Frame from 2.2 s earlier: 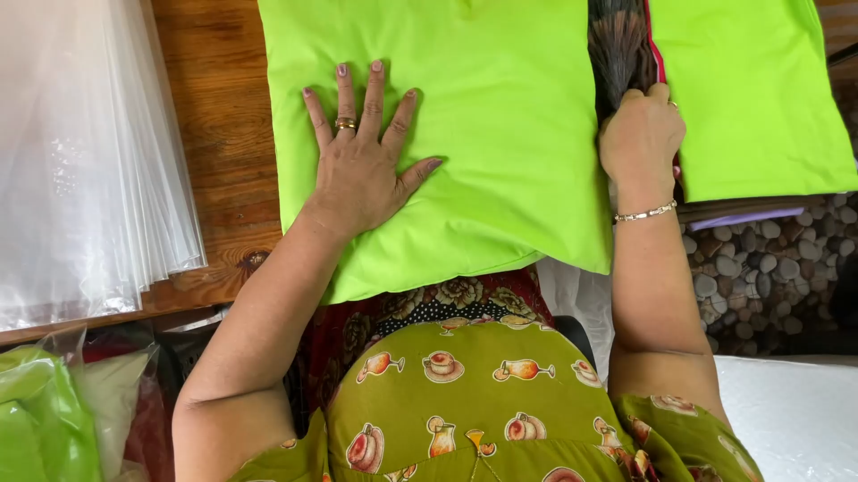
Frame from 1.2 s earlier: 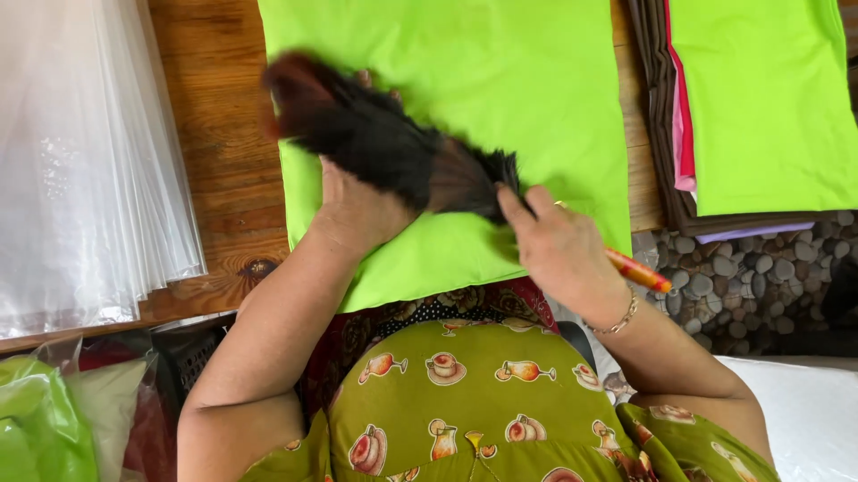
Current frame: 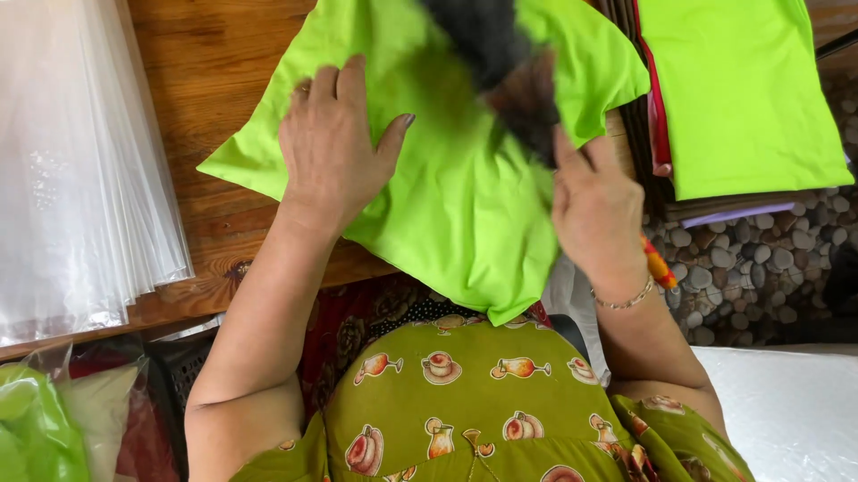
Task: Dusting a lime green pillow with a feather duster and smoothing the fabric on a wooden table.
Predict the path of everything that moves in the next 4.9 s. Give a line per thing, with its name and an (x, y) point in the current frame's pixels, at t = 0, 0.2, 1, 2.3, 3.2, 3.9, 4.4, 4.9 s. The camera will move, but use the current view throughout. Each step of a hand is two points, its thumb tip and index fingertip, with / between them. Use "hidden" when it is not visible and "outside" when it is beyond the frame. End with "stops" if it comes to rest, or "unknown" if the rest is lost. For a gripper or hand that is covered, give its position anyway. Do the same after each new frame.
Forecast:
lime green pillow: (429, 134) (433, 144) (429, 148) (420, 156) (400, 163) (411, 141) (427, 122) (424, 114)
feather duster with orange handle: (530, 100) (503, 131) (575, 104) (561, 111) (549, 111) (531, 96) (451, 153) (462, 149)
left hand: (410, 116)/(354, 63) (405, 132)/(358, 87) (421, 191)/(356, 157) (391, 97)/(336, 50) (284, 113)/(267, 112) (459, 166)/(410, 99) (447, 173)/(387, 91) (436, 173)/(373, 147)
right hand: (564, 169)/(556, 129) (551, 170)/(542, 143) (604, 175)/(599, 136) (599, 169)/(594, 130) (591, 166)/(582, 127) (572, 164)/(554, 122) (525, 205)/(494, 169) (520, 189)/(494, 164)

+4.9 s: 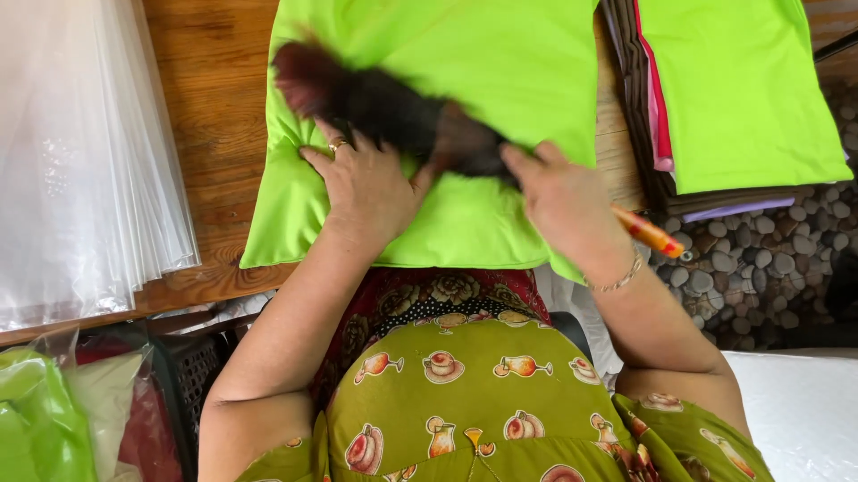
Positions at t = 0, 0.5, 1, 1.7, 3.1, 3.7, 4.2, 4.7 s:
lime green pillow: (429, 107) (430, 120) (406, 104) (385, 86) (379, 74) (394, 62) (385, 75) (394, 103)
feather duster with orange handle: (466, 142) (532, 101) (493, 62) (512, 98) (502, 55) (387, 130) (529, 41) (468, 112)
left hand: (441, 165)/(379, 140) (417, 161)/(368, 103) (347, 131)/(339, 103) (408, 144)/(359, 80) (417, 160)/(374, 90) (414, 162)/(400, 134) (420, 169)/(384, 97) (419, 145)/(352, 74)
right hand: (523, 181)/(498, 157) (573, 157)/(565, 130) (550, 91)/(538, 72) (560, 150)/(536, 119) (559, 127)/(533, 87) (454, 151)/(431, 125) (539, 109)/(536, 87) (537, 155)/(516, 131)

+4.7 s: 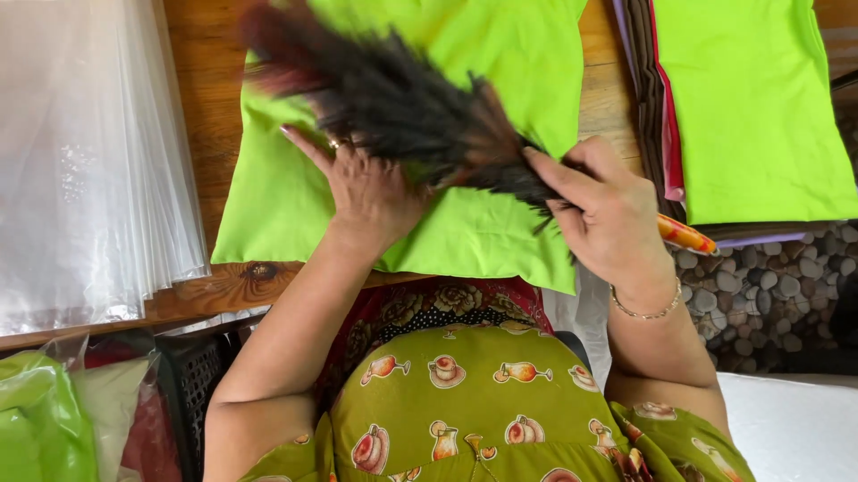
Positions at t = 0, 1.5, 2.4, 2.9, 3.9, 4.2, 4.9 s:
lime green pillow: (409, 127) (433, 147) (427, 123) (424, 120) (416, 124) (406, 126) (395, 99)
feather duster with orange handle: (483, 141) (542, 115) (451, 168) (437, 167) (516, 135) (575, 90) (616, 90)
left hand: (432, 169)/(369, 98) (437, 219)/(427, 150) (464, 198)/(441, 126) (445, 201)/(437, 149) (488, 190)/(450, 169) (507, 240)/(477, 160) (496, 197)/(490, 141)
right hand: (549, 186)/(530, 162) (593, 158)/(577, 129) (517, 180)/(497, 164) (496, 183)/(471, 163) (562, 185)/(548, 155) (597, 154)/(597, 116) (612, 137)/(632, 96)

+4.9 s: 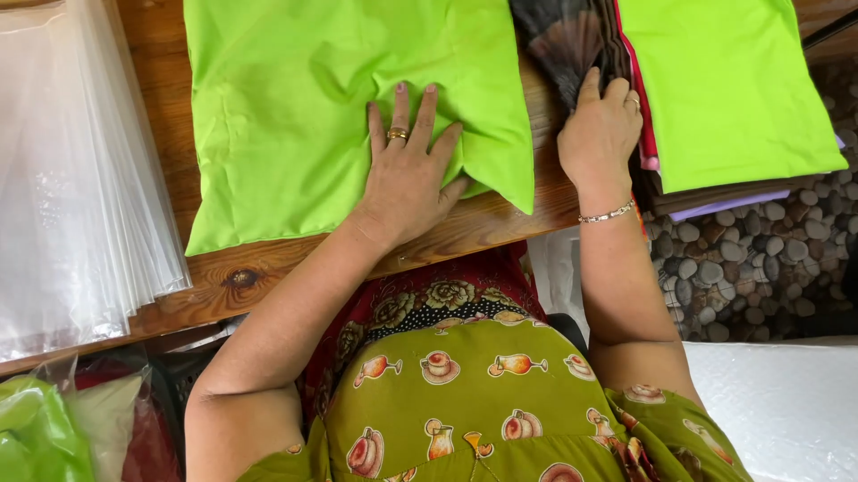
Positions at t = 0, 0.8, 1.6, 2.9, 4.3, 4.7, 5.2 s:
lime green pillow: (355, 94) (343, 107) (357, 100) (371, 101) (381, 97) (373, 100) (365, 126)
feather duster with orange handle: (579, 64) (573, 75) (573, 75) (573, 75) (573, 75) (582, 49) (442, 92)
left hand: (467, 183)/(456, 127) (410, 59)/(383, 35) (372, 65)/(371, 69) (327, 68)/(335, 126) (336, 137)/(243, 91) (429, 144)/(378, 96) (410, 117)/(366, 75)
right hand: (583, 113)/(599, 70) (406, 155)/(423, 54) (436, 37)/(413, 30) (436, 7)/outside (506, 68)/(534, 29) (593, 106)/(601, 63) (479, 100)/(463, 76)

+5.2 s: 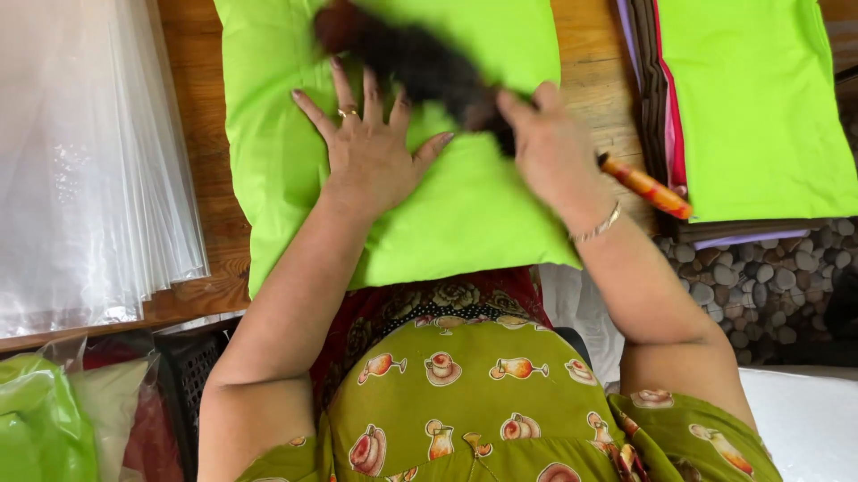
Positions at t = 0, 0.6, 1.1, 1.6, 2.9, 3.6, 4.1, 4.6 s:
lime green pillow: (402, 134) (441, 131) (441, 127) (440, 130) (435, 109) (472, 100) stops
feather duster with orange handle: (483, 107) (508, 49) outside outside (563, 2) (515, 76) (481, 92) (443, 80)
left hand: (450, 130)/(406, 82) (491, 143)/(465, 71) (486, 157)/(464, 69) (453, 138)/(436, 53) (460, 191)/(455, 123) (470, 150)/(418, 68) (473, 168)/(421, 102) (476, 176)/(423, 113)
right hand: (517, 118)/(502, 93) (525, 55)/(503, 34) (531, 14)/outside (546, 20)/outside (586, 22)/(575, 3) (528, 88)/(508, 65) (495, 104)/(472, 93) (473, 111)/(442, 94)

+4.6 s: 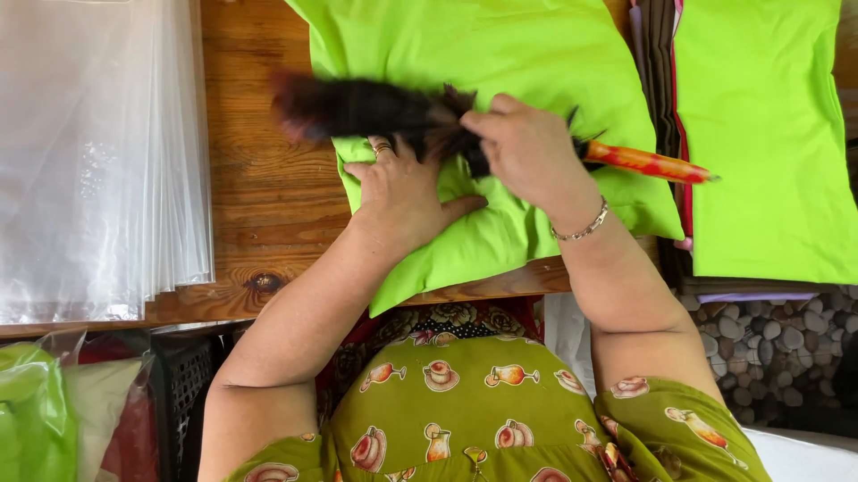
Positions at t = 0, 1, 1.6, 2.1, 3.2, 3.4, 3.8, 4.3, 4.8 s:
lime green pillow: (489, 134) (439, 142) (456, 124) (451, 136) (450, 146) (447, 151) stops
feather duster with orange handle: (463, 123) (564, 103) (553, 118) (565, 97) (626, 57) (518, 110) (586, 68) (614, 75) (541, 158)
left hand: (485, 207)/(439, 140) (472, 135)/(394, 88) (497, 198)/(440, 141) (475, 207)/(443, 128) (465, 125)/(394, 56) (485, 141)/(421, 112) (461, 129)/(406, 60) (444, 120)/(399, 57) (440, 122)/(399, 61)
right hand: (488, 144)/(459, 125) (584, 115)/(580, 102) (569, 123)/(560, 102) (575, 100)/(577, 79) (653, 73)/(638, 61) (538, 119)/(519, 96) (609, 87)/(600, 49) (640, 90)/(633, 63) (568, 179)/(556, 133)

